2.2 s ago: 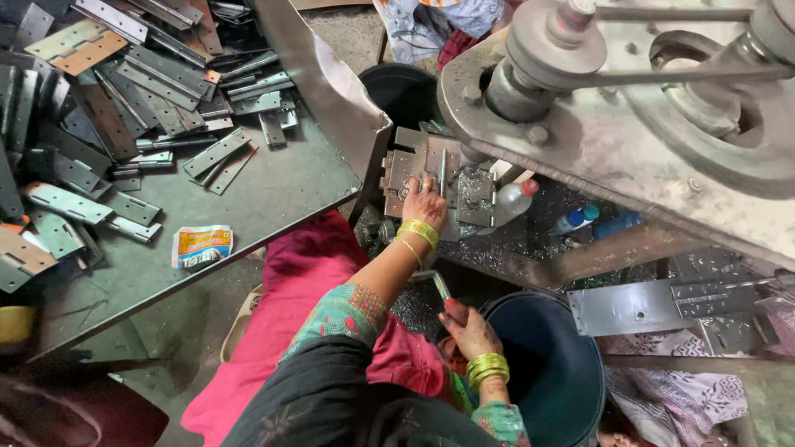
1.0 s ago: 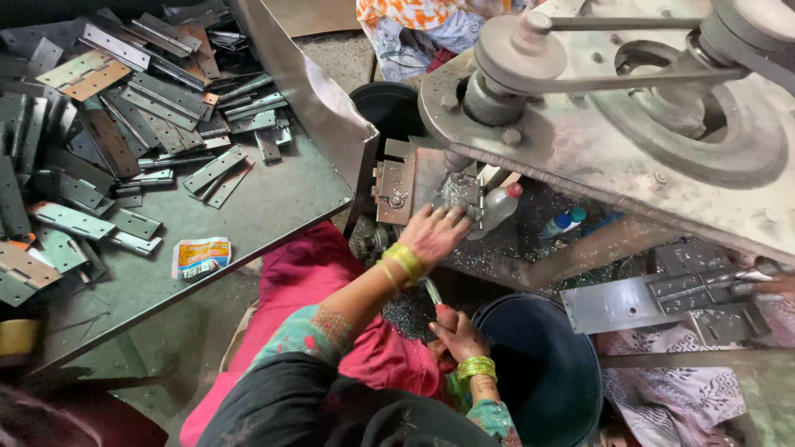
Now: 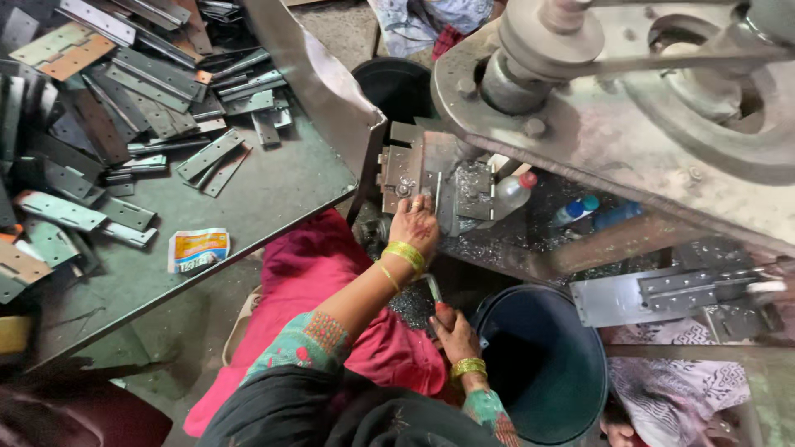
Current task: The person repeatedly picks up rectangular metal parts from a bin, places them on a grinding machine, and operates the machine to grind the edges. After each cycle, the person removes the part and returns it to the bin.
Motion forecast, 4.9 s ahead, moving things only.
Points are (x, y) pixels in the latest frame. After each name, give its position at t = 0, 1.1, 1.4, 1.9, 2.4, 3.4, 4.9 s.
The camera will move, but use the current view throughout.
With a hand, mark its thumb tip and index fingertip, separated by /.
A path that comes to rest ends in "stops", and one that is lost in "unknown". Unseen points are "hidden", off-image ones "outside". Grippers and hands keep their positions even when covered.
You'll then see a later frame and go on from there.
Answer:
steel hinge: (435, 195) (438, 168) (437, 159) (437, 150) stops
steel hinge with coppery tint: (209, 155) (209, 155) (209, 155) (209, 155) (249, 169) (442, 227) (435, 180)
gray steel hinge: (221, 171) (221, 171) (221, 171) (221, 171) (264, 179) (278, 204) (278, 204)
left hand: (432, 227)/(429, 220) (430, 204)/(428, 196) (430, 188)/(427, 167) (396, 196)/(399, 180) (243, 180)/(240, 175) (434, 245)/(442, 237) (430, 212)/(428, 196)
right hand: (436, 317)/(455, 311) (434, 320)/(454, 316) (437, 318)/(456, 316) (438, 322)/(461, 313) (444, 324)/(464, 315) (444, 259)/(442, 247) (441, 314)/(465, 304)

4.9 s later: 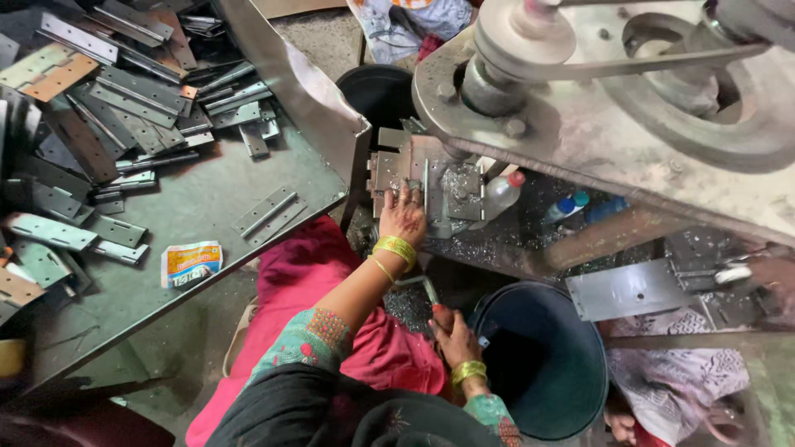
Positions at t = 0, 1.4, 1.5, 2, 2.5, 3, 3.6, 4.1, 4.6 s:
steel hinge with coppery tint: (425, 185) (420, 155) (422, 162) (447, 196) (425, 195) (423, 182) (425, 166) stops
left hand: (422, 217)/(420, 201) (422, 175)/(417, 171) (433, 198)/(417, 190) (453, 214)/(447, 211) (423, 237)/(421, 213) (427, 210)/(421, 197) (426, 203)/(424, 185) (413, 189)/(413, 174) (386, 277)/(398, 223)
right hand: (438, 318)/(461, 306) (431, 319)/(452, 312) (436, 316)/(456, 311) (434, 313)/(458, 304) (438, 316)/(457, 313) (434, 318)/(446, 312) (435, 317)/(459, 305) (430, 324)/(451, 313) (416, 293)/(436, 259)

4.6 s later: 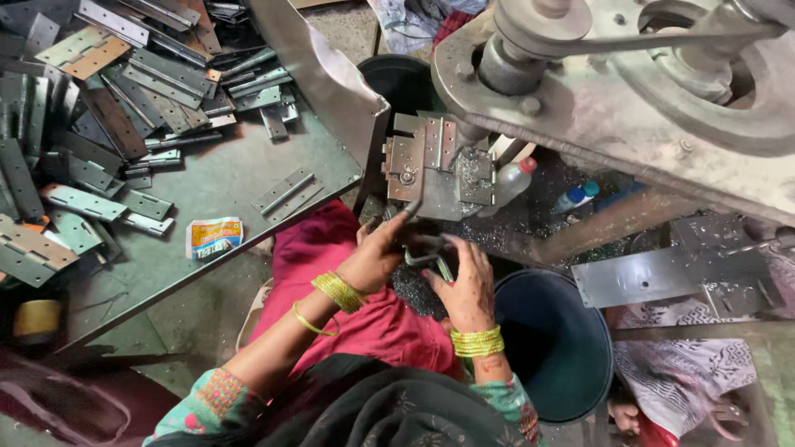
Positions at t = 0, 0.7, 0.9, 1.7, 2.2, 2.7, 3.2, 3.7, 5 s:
left hand: (398, 259)/(412, 206) (391, 267)/(392, 213) (354, 235)/(380, 198) (365, 251)/(419, 247) (404, 267)/(420, 257) (381, 257)/(403, 231) (432, 314)/(440, 278) (419, 283)/(441, 257) (354, 224)/(354, 217)
right hand: (428, 275)/(448, 242) (435, 256)/(452, 256) (424, 261)/(435, 244) (423, 263)/(436, 234) (422, 280)/(419, 254) (433, 264)/(448, 258) (443, 273)/(446, 249) (439, 272)/(460, 245) (445, 296)/(466, 265)

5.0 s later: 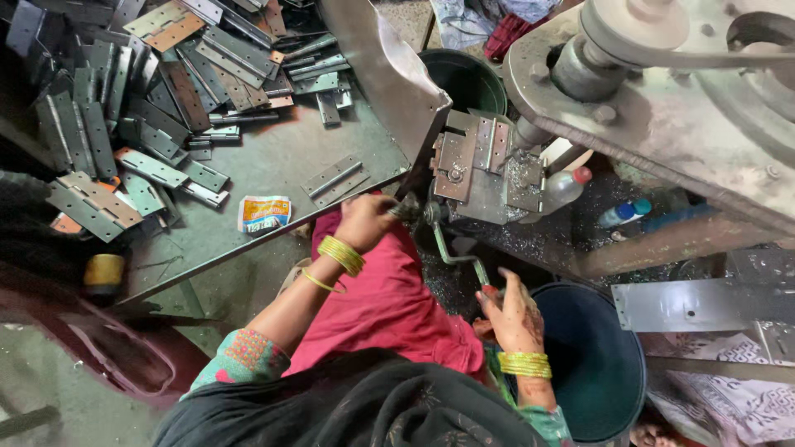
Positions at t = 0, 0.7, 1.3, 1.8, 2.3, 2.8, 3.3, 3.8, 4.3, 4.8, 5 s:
gray steel hinge: (335, 181) (343, 177) (380, 179) (484, 203) (485, 185) (487, 165) (484, 150) (485, 169) (494, 183) (481, 184) (480, 186)
left hand: (395, 216)/(395, 209) (335, 193)/(327, 156) (357, 179)/(359, 160) (471, 233)/(470, 209) (471, 216)/(465, 208) (473, 194)/(467, 186) (470, 173)/(464, 167) (481, 210)/(469, 193) (494, 211)/(490, 205) (474, 209)/(471, 200) (474, 210)/(471, 205)
right hand: (479, 299)/(503, 270) (479, 328)/(502, 313) (469, 320)/(491, 305) (479, 319)/(506, 301) (470, 323)/(494, 311) (473, 320)/(496, 306) (469, 326)/(491, 317) (475, 321)/(501, 305) (472, 316)/(500, 301) (473, 313)/(495, 306) (470, 317)/(486, 311)

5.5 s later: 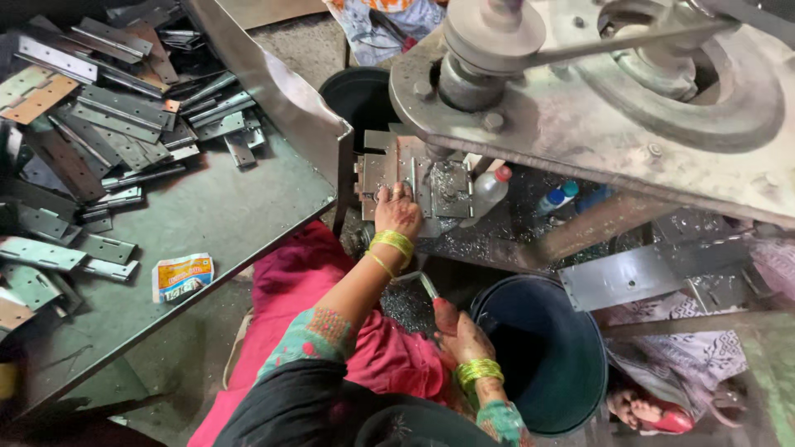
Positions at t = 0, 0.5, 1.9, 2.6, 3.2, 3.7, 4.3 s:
bent machine lever with red grip: (429, 286) (429, 282) (455, 256) hidden hidden (438, 233) (441, 247)
gray steel hinge: (414, 180) (410, 159) stops
folded steel hinge: hidden hidden (226, 168) (232, 208) stops
bunch of steel hinges: (25, 294) (25, 294) (25, 294) (29, 279) (51, 276) (119, 264) (140, 262)
left hand: (410, 210)/(405, 210) (410, 194)/(404, 175) (245, 179)/(242, 178) (125, 230)/(87, 227) (24, 260)/(18, 265) (167, 259)/(106, 252) (169, 258)/(125, 230)
right hand: (436, 333)/(454, 322) (432, 338)/(455, 320) (449, 250)/(453, 252) (330, 235)/(336, 236) (315, 244)/(323, 245) (380, 237)/(388, 239) (478, 247)/(485, 247)

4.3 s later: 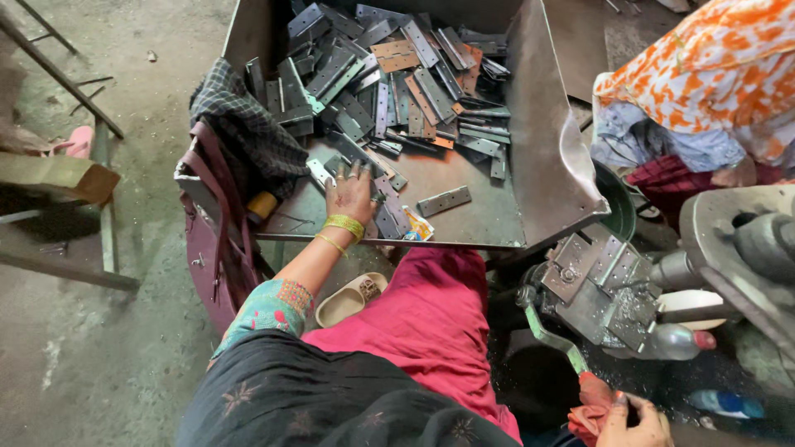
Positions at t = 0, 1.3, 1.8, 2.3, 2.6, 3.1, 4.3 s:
bent machine lever with red grip: (576, 359) (554, 375) (532, 379) (527, 380) (536, 375) (530, 379) (547, 376)
dark steel hinge: (356, 186) (577, 312) (584, 297) (587, 283) (596, 274) (602, 265) (576, 316)
bunch of steel hinges: (363, 196) (350, 183) stops
left hand: (373, 205)/(366, 169) (562, 338)/(579, 322) (568, 317)/(571, 302) (571, 309)/(568, 292) (573, 306)/(568, 295) (584, 284)/(589, 266) (553, 331)/(560, 313)
right hand: (617, 390)/(623, 394) (542, 421)/(575, 413) (507, 419)/(542, 420) (510, 418)/(538, 422) (507, 422)/(533, 425) (508, 424)/(534, 428) (531, 422)/(558, 421)

